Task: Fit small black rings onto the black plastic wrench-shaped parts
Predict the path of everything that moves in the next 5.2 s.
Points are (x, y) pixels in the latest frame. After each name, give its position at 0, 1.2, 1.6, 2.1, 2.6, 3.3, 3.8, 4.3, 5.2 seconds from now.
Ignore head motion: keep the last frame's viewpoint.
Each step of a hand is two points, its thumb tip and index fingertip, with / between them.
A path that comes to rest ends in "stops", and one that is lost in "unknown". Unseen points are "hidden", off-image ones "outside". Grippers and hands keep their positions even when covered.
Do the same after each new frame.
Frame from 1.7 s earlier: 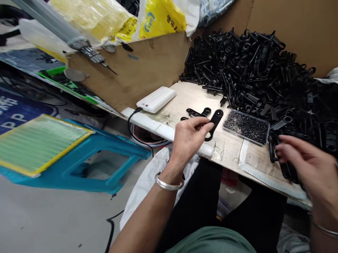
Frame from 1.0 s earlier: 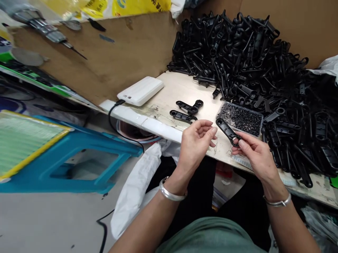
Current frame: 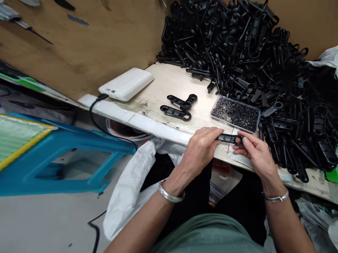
small ring insert: hidden hidden hidden (246, 116) (241, 115) (242, 126) (244, 137) (245, 141) (241, 142)
left hand: (219, 139)/(225, 132) (218, 112)/(221, 115) (216, 108)/(220, 114) (225, 107)/(226, 107) (223, 108)/(228, 105) (239, 128)/(241, 117) (239, 137)/(247, 128) (238, 141)/(249, 129) (237, 144)/(242, 134)
right hand: (241, 137)/(237, 132) (237, 119)/(235, 120) (245, 118)/(240, 120) (246, 115)/(243, 114) (241, 116)/(241, 114) (246, 131)/(246, 126) (247, 142)/(247, 137) (246, 143)/(248, 138) (244, 146)/(237, 145)

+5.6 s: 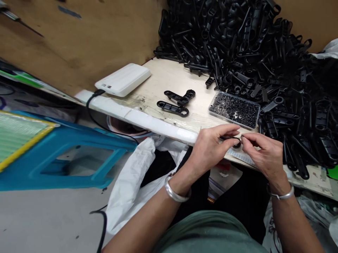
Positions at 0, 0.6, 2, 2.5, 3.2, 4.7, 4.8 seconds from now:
black plastic wrench-shaped part: (228, 140) (232, 143) stops
small ring insert: (240, 139) (244, 145) (242, 148) (242, 148) (242, 148) hidden hidden
left hand: (234, 140)/(240, 128) (224, 147)/(231, 141) (231, 142)/(237, 147) (231, 143)/(239, 136) (232, 147)/(246, 138) (230, 147)/(236, 135) (230, 147)/(236, 135)
right hand: (244, 139)/(239, 140) (248, 146)/(244, 149) (247, 150)/(242, 153) (246, 151)/(242, 153) (246, 151)/(243, 153) (240, 147)/(239, 154) (240, 147)/(240, 154)

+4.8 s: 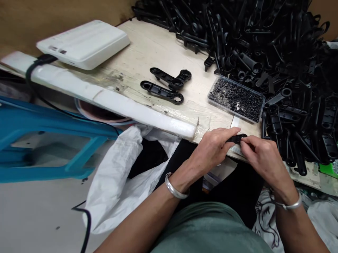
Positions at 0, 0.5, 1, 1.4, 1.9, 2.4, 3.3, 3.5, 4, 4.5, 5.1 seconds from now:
small ring insert: hidden hidden hidden hidden hidden hidden hidden (242, 135) (251, 132) (247, 129) hidden
left hand: (232, 142)/(241, 130) (234, 143)/(241, 133) (234, 143)/(241, 138) (234, 143)/(241, 137) (234, 143)/(240, 138) (234, 143)/(240, 139) (231, 143)/(241, 133) (231, 141)/(238, 130) (236, 142)/(241, 133) (237, 144)/(241, 134) unknown
right hand: (243, 142)/(242, 150) (243, 141)/(244, 151) (244, 142)/(246, 151) (242, 142)/(245, 151) (243, 142)/(247, 152) (242, 141)/(244, 151) (242, 142)/(242, 149) (244, 138)/(242, 138) (246, 137)/(253, 127) (244, 137)/(248, 125) outside

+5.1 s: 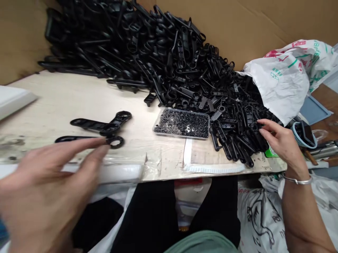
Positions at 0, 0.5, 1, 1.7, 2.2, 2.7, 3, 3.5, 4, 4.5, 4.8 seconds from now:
black plastic wrench-shaped part: (89, 141) (90, 145) (108, 141) (174, 159) stops

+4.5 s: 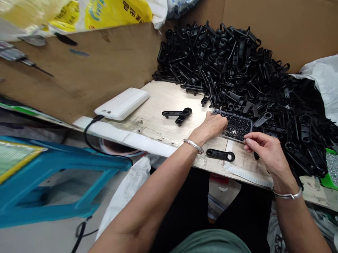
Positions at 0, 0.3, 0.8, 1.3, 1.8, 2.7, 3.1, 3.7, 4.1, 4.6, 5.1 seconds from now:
small ring insert: (245, 139) (248, 140) (246, 143) (241, 141) (230, 123) (229, 128) (239, 153) (237, 161) (240, 168) (230, 173) (236, 171)
left hand: (219, 127)/(221, 134) (209, 122)/(212, 127) (211, 124)/(214, 130) (216, 123)/(221, 124) (224, 121)/(223, 119) (225, 126)/(218, 122) (241, 151)/(233, 148) (240, 162)/(234, 160) (241, 168)/(235, 168) (237, 170)/(231, 173) (235, 173)/(235, 173)
right hand: (244, 139)/(243, 138) (247, 140)/(246, 140) (246, 143)/(244, 143) (240, 142)/(240, 139) (227, 120)/(230, 123) (227, 130)/(228, 128) (242, 155)/(244, 152) (238, 161)/(238, 159) (239, 169)/(240, 165) unknown

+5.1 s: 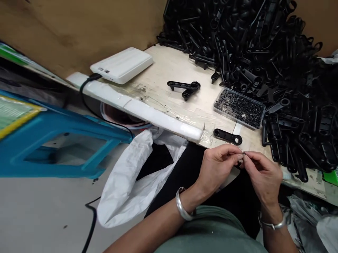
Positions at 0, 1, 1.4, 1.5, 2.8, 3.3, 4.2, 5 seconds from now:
black plastic wrench-shaped part: (228, 136) (232, 142) stops
small ring insert: (243, 154) (242, 145) (243, 146) (242, 146) (244, 148) (244, 146) hidden hidden
left hand: (243, 156)/(244, 156) (227, 144)/(236, 140) (228, 145)/(235, 139) (229, 146)/(237, 140) (236, 141)/(240, 146) (228, 145)/(236, 139) (228, 144)/(234, 143) (228, 144)/(235, 145)
right hand: (244, 156)/(242, 156) (245, 146)/(242, 149) (247, 147)/(244, 149) (247, 147)/(243, 149) (248, 149)/(244, 152) (249, 148)/(245, 150) (239, 147)/(236, 153) (240, 144)/(241, 153)

